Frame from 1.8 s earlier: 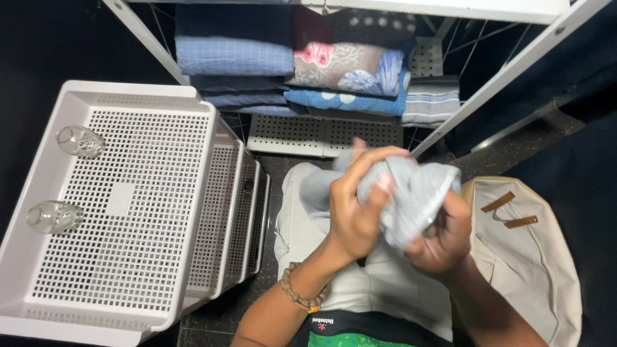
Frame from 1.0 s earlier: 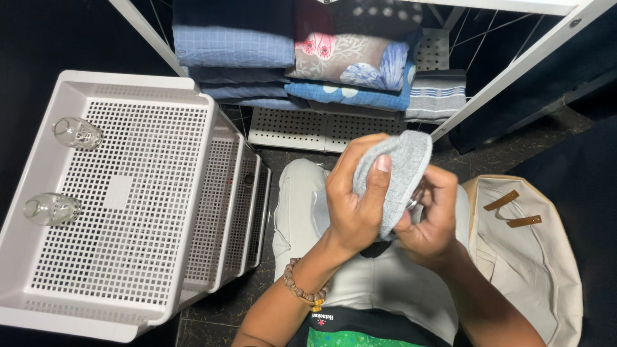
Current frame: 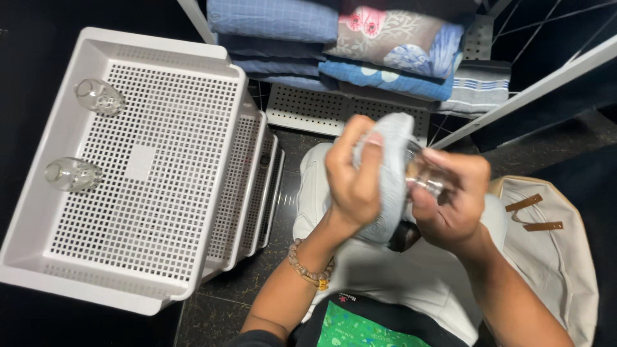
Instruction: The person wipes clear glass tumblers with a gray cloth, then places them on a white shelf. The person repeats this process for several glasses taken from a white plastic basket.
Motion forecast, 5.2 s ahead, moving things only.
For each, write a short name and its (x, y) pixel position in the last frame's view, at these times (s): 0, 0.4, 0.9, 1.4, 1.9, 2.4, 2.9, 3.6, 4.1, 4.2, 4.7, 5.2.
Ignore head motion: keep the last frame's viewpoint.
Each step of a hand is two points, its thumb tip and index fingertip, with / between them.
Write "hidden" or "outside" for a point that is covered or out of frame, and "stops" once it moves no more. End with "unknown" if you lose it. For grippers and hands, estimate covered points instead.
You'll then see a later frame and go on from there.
gray cloth: (388, 178) (359, 182) (458, 108) (524, 63) (565, 6) (533, 34) (519, 24) (505, 79) (520, 25) (506, 53) (508, 36) (448, 43)
clear glass tumbler: (416, 173) (392, 167) (489, 78) (564, 81) (550, 72) (564, 72) (566, 70) (538, 66) (556, 52) (554, 46) (542, 46) (478, 61)
left hand: (375, 139)/(392, 144) (356, 129)/(367, 144) (490, 11)/(484, 37) (611, 7)/(600, 1) (597, 7)/(592, 1) (609, 19)/outside outside (517, 2)/(545, 5) (558, 18)/outside outside (549, 2)/outside (465, 16)/outside
right hand: (409, 191)/(432, 152) (390, 189)/(409, 144) (460, 125)/(507, 73) (567, 84)/(544, 54) (518, 90)/(520, 57) (565, 57)/(543, 54) (558, 67)/(553, 45) (539, 76)/(536, 49) (554, 72)/(549, 37) (520, 75)/(565, 14) (511, 72)/(543, 26) (479, 76)/(489, 37)

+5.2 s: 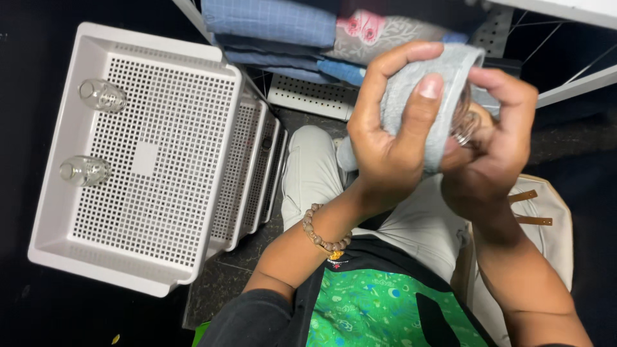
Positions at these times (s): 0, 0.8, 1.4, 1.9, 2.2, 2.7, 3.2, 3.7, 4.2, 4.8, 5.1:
gray cloth: (419, 106) (397, 115) (388, 114) (402, 124) (411, 122) (447, 118) (452, 144) (453, 149) (457, 155) (441, 152) (432, 150)
clear glass tumbler: (451, 118) (442, 120) (431, 121) (439, 132) (436, 143) (470, 140) (488, 137) (471, 156) (475, 146) (472, 140) (465, 141)
left hand: (435, 86)/(432, 55) (425, 122)/(404, 83) (411, 119)/(394, 87) (428, 111)/(430, 89) (419, 96)/(433, 95) (456, 150)/(486, 121) (436, 86)/(444, 111) (462, 125)/(456, 122) (454, 115)/(446, 112) (432, 109)/(433, 120) (427, 95)/(430, 110)
right hand: (451, 131)/(474, 78) (453, 138)/(462, 91) (428, 130)/(453, 97) (456, 124)/(447, 97) (416, 168)/(462, 120) (465, 123)/(484, 101) (460, 129)/(499, 109) (451, 125)/(481, 99) (454, 130)/(482, 98) (430, 138)/(465, 101) (422, 153)/(476, 104)

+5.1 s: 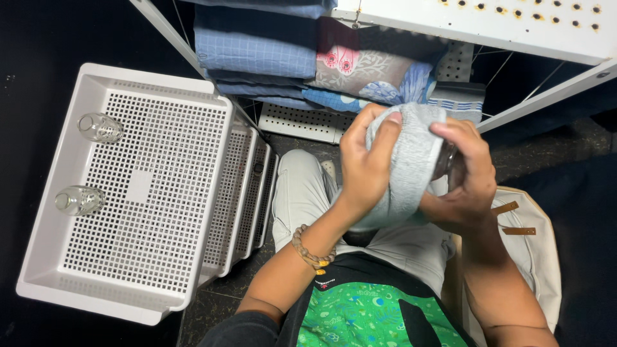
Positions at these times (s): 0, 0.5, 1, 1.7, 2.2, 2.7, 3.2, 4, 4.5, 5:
gray cloth: (405, 169) (407, 156) (405, 161) (409, 165) (412, 155) (415, 152) (431, 153) (435, 175) (432, 173) (423, 160)
clear glass tumbler: (432, 159) (431, 154) (431, 151) (429, 158) (437, 159) (444, 159) (451, 153) (452, 161) (452, 157) (447, 154)
left hand: (395, 121)/(400, 134) (393, 121)/(400, 128) (388, 121)/(397, 128) (392, 121)/(401, 130) (403, 118)/(416, 129) (412, 120)/(423, 129) (420, 121)/(419, 99) (420, 129)/(430, 121) (419, 125)/(428, 122) (401, 118)/(419, 119)
right hand: (396, 171)/(436, 127) (406, 163)/(448, 126) (407, 168)/(462, 118) (403, 178)/(442, 123) (409, 178)/(473, 125) (414, 180)/(479, 132) (422, 167)/(483, 114) (453, 165)/(475, 114) (458, 162)/(470, 108) (425, 178)/(470, 124)

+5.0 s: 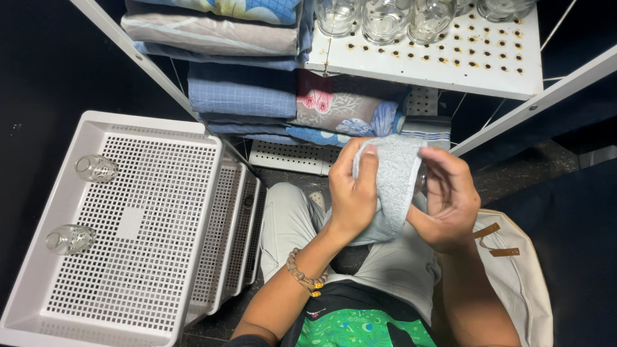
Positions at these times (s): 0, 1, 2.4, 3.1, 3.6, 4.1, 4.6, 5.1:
gray cloth: (390, 186) (390, 184) (390, 188) (395, 197) (386, 203) (392, 177) (387, 189) (389, 173)
clear glass tumbler: (410, 180) (414, 174) (430, 175) (429, 171) (427, 185) (427, 174) (422, 175) (420, 181)
left hand: (368, 150)/(384, 151) (394, 186)/(389, 147) (392, 162)/(392, 129) (402, 183)/(391, 123) (384, 172)/(392, 138) (376, 162)/(386, 126) (371, 162)/(381, 126) (381, 168)/(385, 126)
right hand: (394, 202)/(425, 154) (406, 193)/(425, 148) (395, 189)/(458, 153) (434, 165)/(417, 144) (407, 214)/(450, 160) (426, 200)/(446, 160) (424, 191)/(445, 158) (406, 215)/(428, 160)

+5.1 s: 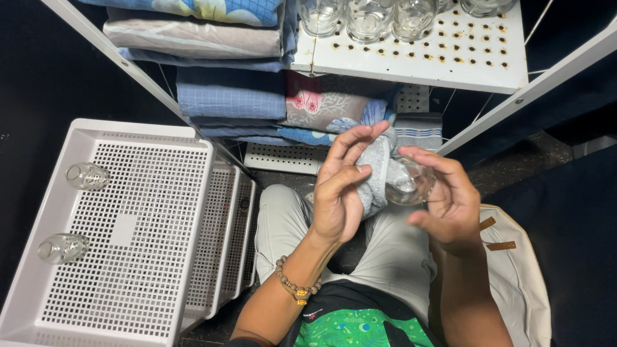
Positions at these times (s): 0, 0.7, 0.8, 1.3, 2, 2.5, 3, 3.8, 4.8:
gray cloth: (376, 173) (384, 195) (386, 205) (367, 134) (367, 140) stops
clear glass tumbler: (407, 180) (427, 151) (440, 137) (468, 34) (466, 24) (464, 19) (463, 17) (464, 12) (465, 10)
left hand: (367, 169)/(370, 127) (380, 165)/(412, 123) (392, 157)/(419, 110) (437, 85)/(440, 29) (433, 103)/(435, 57) (430, 104)/(434, 57) (432, 99)/(439, 52) stops
right hand: (395, 214)/(415, 158) (444, 157)/(451, 119) (437, 146)/(469, 105) (442, 43)/(492, 9) (443, 46)/(488, 10) (448, 41)/(481, 11) (449, 40)/(480, 16) (451, 40)/(482, 10) (454, 39)/(478, 12)

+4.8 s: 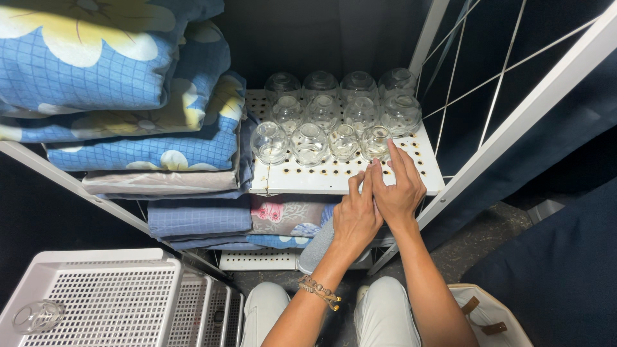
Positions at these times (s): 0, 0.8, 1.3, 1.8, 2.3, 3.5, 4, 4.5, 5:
gray cloth: (320, 246) (319, 245) (315, 250) (240, 333) outside outside outside outside outside
clear glass tumbler: (39, 317) (39, 317) (39, 317) (39, 317) (39, 317) outside outside (345, 324) outside
left hand: (373, 201)/(371, 170) (373, 199)/(369, 168) (370, 207)/(371, 174) (247, 265)/(238, 241) outside outside outside (264, 335)/(270, 308) outside/(348, 345)
right hand: (377, 158)/(388, 140) (377, 160)/(387, 141) (380, 165)/(405, 145) (222, 272)/(217, 271) outside outside outside/(92, 338) (329, 340)/(337, 290) outside/(359, 325)

